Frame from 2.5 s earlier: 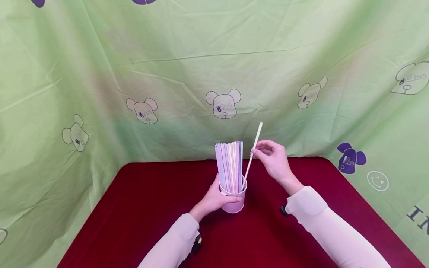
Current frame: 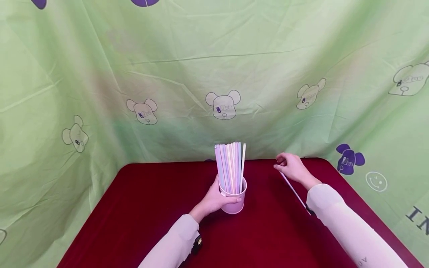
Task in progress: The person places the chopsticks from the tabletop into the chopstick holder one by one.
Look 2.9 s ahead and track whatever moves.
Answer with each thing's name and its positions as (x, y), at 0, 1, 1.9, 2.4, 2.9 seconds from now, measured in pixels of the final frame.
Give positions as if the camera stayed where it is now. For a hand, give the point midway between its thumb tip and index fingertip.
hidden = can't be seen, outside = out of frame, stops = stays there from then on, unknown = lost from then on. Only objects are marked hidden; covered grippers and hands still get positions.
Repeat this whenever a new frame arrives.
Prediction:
light purple chopstick: (292, 188) (292, 188) (282, 188) (273, 168) (259, 148)
right hand: (280, 164) (292, 181) (286, 182) (278, 159) (267, 142)

